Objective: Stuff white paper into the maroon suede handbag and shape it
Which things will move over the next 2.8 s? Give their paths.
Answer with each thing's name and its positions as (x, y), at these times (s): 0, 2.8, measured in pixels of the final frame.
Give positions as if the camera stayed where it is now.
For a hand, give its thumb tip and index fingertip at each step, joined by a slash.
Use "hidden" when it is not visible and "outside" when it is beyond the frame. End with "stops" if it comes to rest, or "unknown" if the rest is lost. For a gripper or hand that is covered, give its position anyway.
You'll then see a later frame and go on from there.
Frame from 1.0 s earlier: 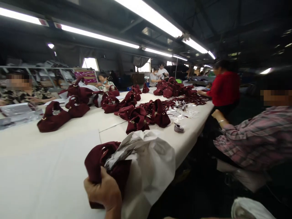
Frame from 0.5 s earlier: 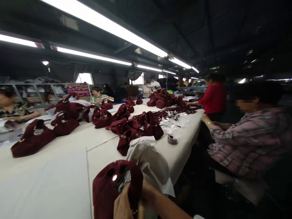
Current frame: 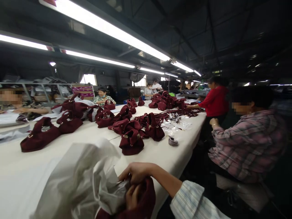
maroon suede handbag: (135, 206) (132, 215)
crumpled white stuffing paper: (82, 181) (139, 182)
left hand: (142, 194)/(142, 182) (124, 202)/(126, 191)
right hand: (132, 186)/(119, 185) outside

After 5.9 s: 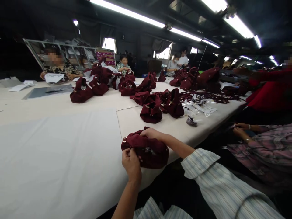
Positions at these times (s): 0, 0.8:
crumpled white stuffing paper: (148, 151) (149, 145)
left hand: (133, 148)/(134, 151) (139, 151)/(143, 144)
right hand: (141, 140)/(141, 140) (147, 150)/(142, 144)

